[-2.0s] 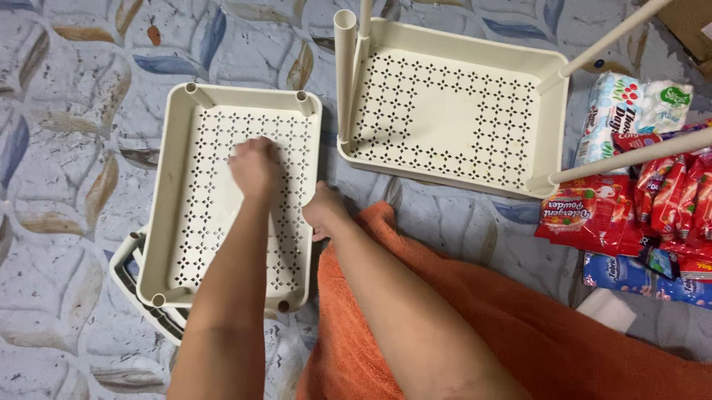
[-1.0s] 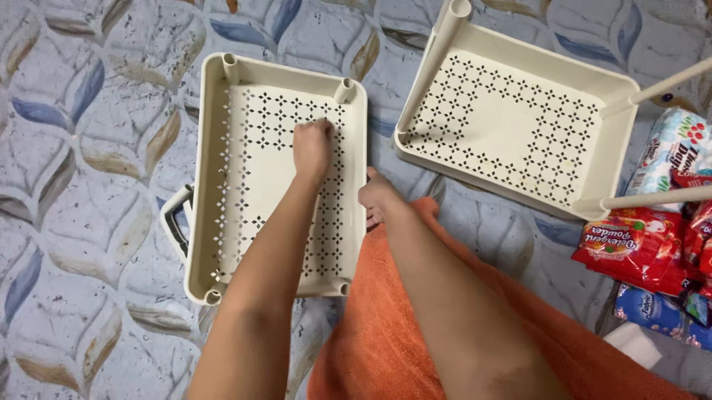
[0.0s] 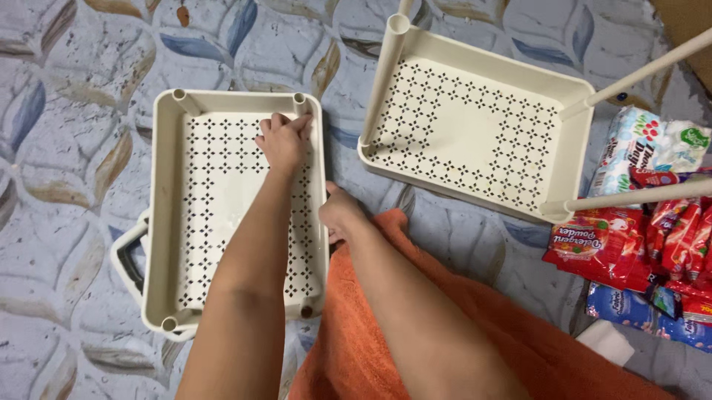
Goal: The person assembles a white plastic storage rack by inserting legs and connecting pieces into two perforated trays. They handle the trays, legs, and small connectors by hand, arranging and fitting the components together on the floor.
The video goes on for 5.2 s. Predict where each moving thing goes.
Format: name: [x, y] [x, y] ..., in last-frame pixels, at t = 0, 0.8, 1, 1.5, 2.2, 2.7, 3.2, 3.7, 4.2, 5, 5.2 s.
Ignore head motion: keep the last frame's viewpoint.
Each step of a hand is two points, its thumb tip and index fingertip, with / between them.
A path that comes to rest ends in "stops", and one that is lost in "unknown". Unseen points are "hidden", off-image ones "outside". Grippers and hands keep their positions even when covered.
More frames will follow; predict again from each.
cream perforated tray without legs: [237, 209] [243, 205] [245, 206] [249, 200] [202, 121] [209, 114] [211, 109] [215, 121] [235, 110] [234, 124] [242, 122]
left hand: [307, 128]/[307, 119] [312, 164]/[316, 158] [313, 181]/[317, 174] [312, 214]/[319, 202] [286, 175]/[298, 151] [289, 164]/[307, 145] [288, 219]/[309, 203] [298, 257]/[316, 244] [294, 257]/[306, 250] [302, 241]/[300, 236] [300, 241]/[298, 235]
right hand: [326, 218]/[320, 185] [322, 215]/[329, 184] [320, 214]/[326, 191] [314, 215]/[319, 216] [298, 191]/[303, 160] [312, 190]/[314, 147] [317, 187]/[317, 146] [318, 191]/[320, 145] [322, 185]/[327, 144] stops

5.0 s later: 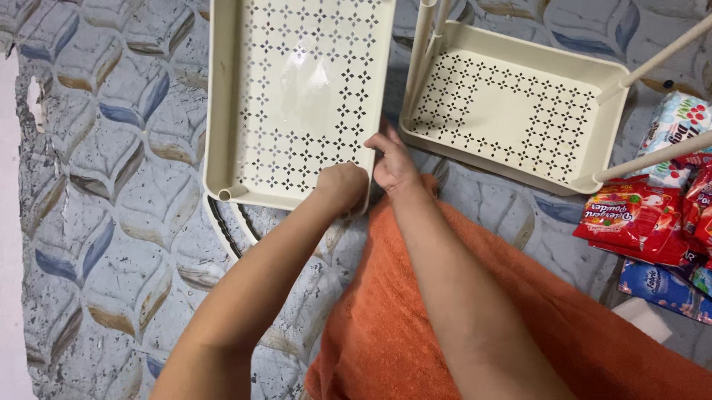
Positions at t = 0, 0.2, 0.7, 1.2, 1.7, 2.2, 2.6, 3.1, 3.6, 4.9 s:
cream perforated tray without legs: [303, 89] [309, 87] [298, 80] [297, 81] [294, 85] [294, 87] [292, 89] [303, 87] [301, 90] [274, 126]
orange towel: [484, 311] [484, 311] [484, 311] [484, 311] [484, 311] [484, 311] [484, 311] [484, 311] [484, 311] [477, 282]
small white wipe: hidden hidden [276, 130] [287, 131] hidden hidden hidden [159, 22] hidden hidden
left hand: [352, 194]/[350, 191] [350, 193]/[348, 190] [289, 128]/[283, 123] [300, 127]/[293, 126] [271, 111]/[266, 112] [289, 112]/[282, 111] [316, 116]/[312, 112] [210, 79]/[165, 48] [224, 118]/[193, 117] [205, 158]/[216, 169]
right hand: [368, 143]/[371, 112] [369, 142]/[373, 111] [365, 139]/[367, 108] [366, 139]/[368, 108] [365, 140]/[368, 108] [363, 140]/[365, 107] [363, 143]/[364, 109] [364, 138]/[370, 106] [367, 140]/[367, 109] [372, 137]/[384, 119]

